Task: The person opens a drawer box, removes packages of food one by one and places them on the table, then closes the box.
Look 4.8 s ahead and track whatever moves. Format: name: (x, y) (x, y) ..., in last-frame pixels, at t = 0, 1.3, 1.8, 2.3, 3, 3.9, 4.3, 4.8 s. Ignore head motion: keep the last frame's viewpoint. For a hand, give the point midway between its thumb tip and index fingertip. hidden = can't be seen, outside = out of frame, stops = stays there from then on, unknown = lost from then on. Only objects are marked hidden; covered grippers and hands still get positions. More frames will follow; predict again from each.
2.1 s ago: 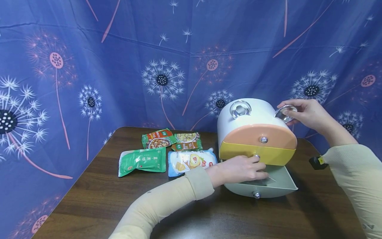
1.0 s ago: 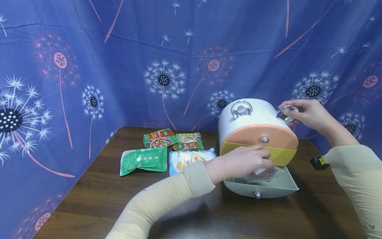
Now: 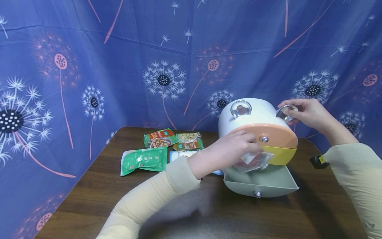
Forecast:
clear packet of red snack: (251, 161) (201, 150) (187, 151) (172, 157) (156, 166) (141, 172) (141, 173) (140, 177)
left hand: (259, 159) (209, 137) (192, 139) (178, 144) (162, 153) (146, 156) (146, 156) (143, 162)

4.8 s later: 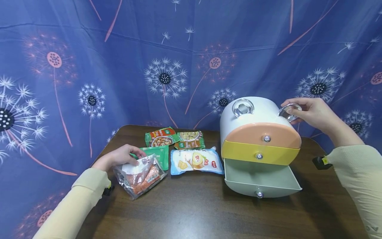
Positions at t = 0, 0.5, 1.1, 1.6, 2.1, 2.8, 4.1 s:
left hand: (144, 161) (142, 163) (140, 162) (141, 157) (141, 144) (157, 136) (200, 133)

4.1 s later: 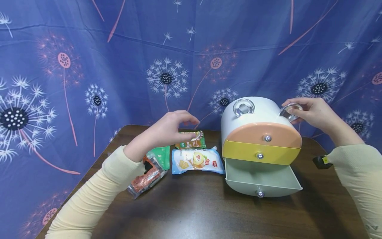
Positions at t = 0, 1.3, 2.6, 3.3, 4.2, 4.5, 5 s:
pale green drawer: (263, 181) (263, 181) (263, 181) (263, 181) (262, 179) (261, 176) (260, 174)
left hand: (200, 131) (250, 167) (265, 194) (273, 201) (272, 200) (270, 196) (268, 190)

